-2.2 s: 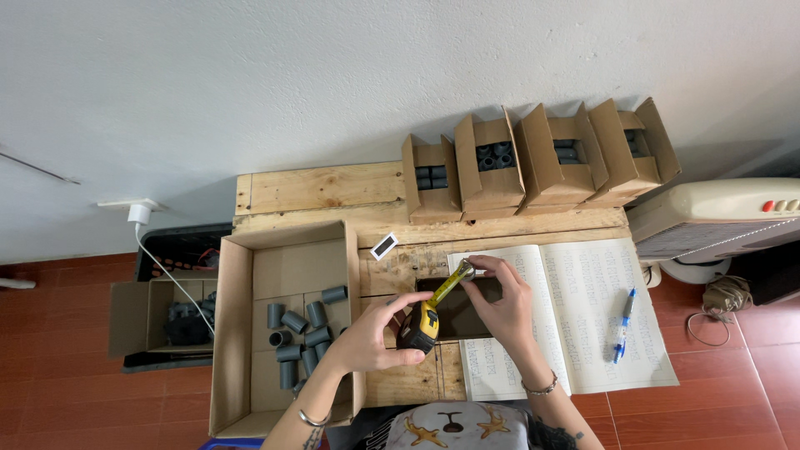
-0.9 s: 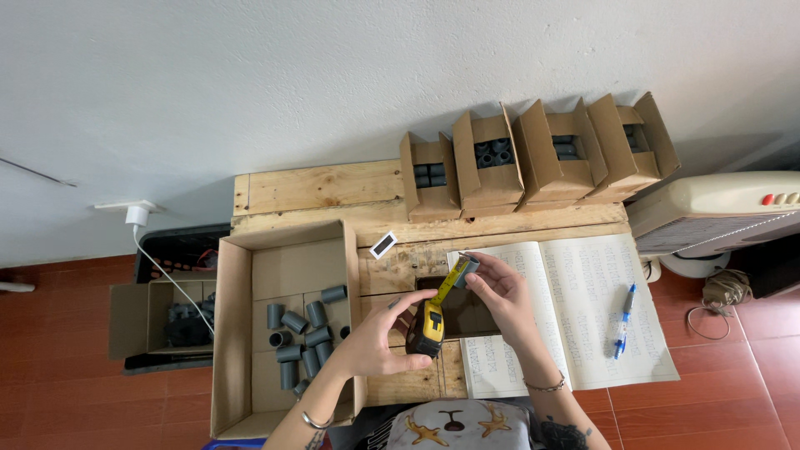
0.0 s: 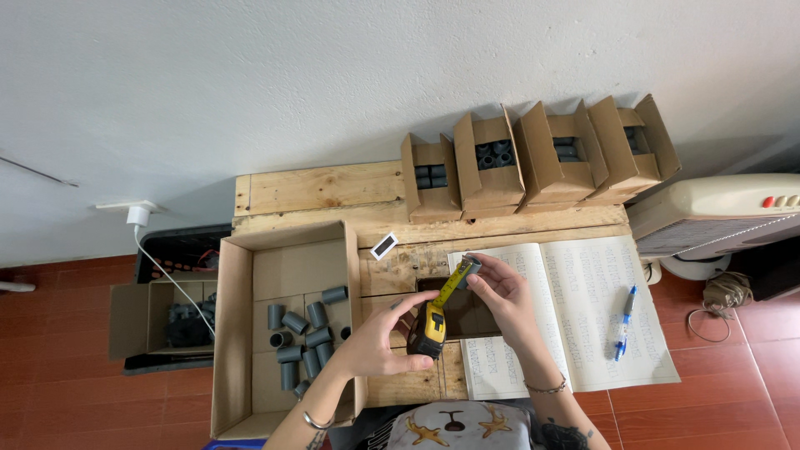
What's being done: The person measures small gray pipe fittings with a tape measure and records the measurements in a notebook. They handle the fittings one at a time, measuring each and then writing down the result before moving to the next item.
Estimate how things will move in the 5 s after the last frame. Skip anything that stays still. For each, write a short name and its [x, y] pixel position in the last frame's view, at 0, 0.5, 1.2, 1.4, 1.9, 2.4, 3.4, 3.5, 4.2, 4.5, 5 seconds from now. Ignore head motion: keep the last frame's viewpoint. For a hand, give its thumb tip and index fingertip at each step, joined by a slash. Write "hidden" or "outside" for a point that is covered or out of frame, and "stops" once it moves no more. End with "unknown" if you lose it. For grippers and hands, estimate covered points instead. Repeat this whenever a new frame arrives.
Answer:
right hand: [470, 278]/[468, 255] [472, 276]/[469, 253] [483, 274]/[472, 260] [484, 275]/[472, 261] [483, 276]/[473, 262] [483, 277]/[473, 263] [469, 283]/[480, 270] stops

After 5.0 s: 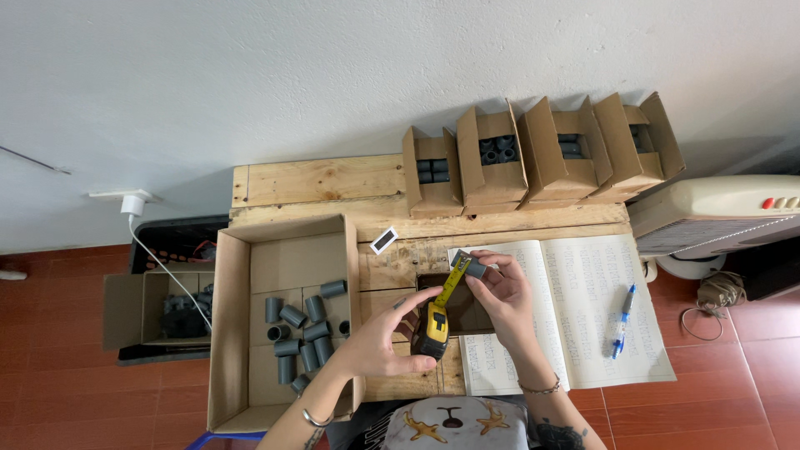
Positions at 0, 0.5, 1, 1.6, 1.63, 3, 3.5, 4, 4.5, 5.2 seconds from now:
yellow and black tape measure: [431, 330] [395, 286] [399, 313] stops
small gray pipe fitting: [471, 265] [467, 276] [448, 297] [447, 323] stops
blue and white pen: [622, 321] [622, 321] [622, 321] [622, 321] [622, 321] [689, 356] [683, 357] [653, 340] [631, 333] [631, 333]
left hand: [435, 363]/[442, 290] [409, 307]/[397, 258] [401, 333]/[395, 292] [424, 307]/[423, 272] [425, 309]/[424, 272] [430, 312]/[424, 270] [431, 312]/[424, 270] [430, 313]/[423, 270] [430, 310]/[427, 271] [320, 311]/[315, 291]
right hand: [471, 280]/[481, 266] [478, 282]/[475, 262] [461, 306]/[453, 286] [449, 310]/[445, 311] [449, 309]/[446, 311] [659, 343]/[655, 340] [654, 347]/[648, 348] [647, 328]/[650, 315] [659, 326]/[642, 308] [540, 275]/[527, 270]

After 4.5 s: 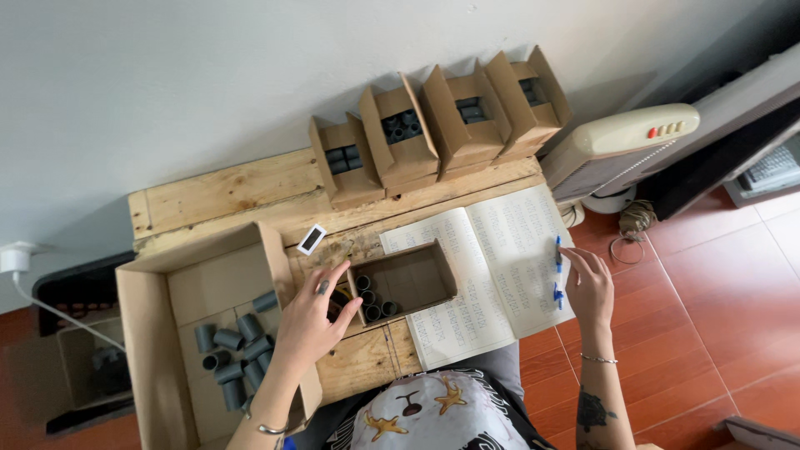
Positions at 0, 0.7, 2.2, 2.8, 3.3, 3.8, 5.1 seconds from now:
yellow and black tape measure: [336, 304] [336, 304] [336, 305] [355, 308] [349, 311] stops
small gray pipe fitting: [265, 301] [265, 301] [399, 250] [404, 243] stops
left hand: [360, 300]/[349, 262] [254, 329]/[245, 309] [350, 322]/[330, 286] [360, 337]/[363, 279] [355, 334]/[363, 281] stops
right hand: [576, 262]/[560, 250] [460, 241]/[446, 239] [389, 270]/[388, 248] [394, 260]/[402, 238] [393, 256]/[394, 234] stops

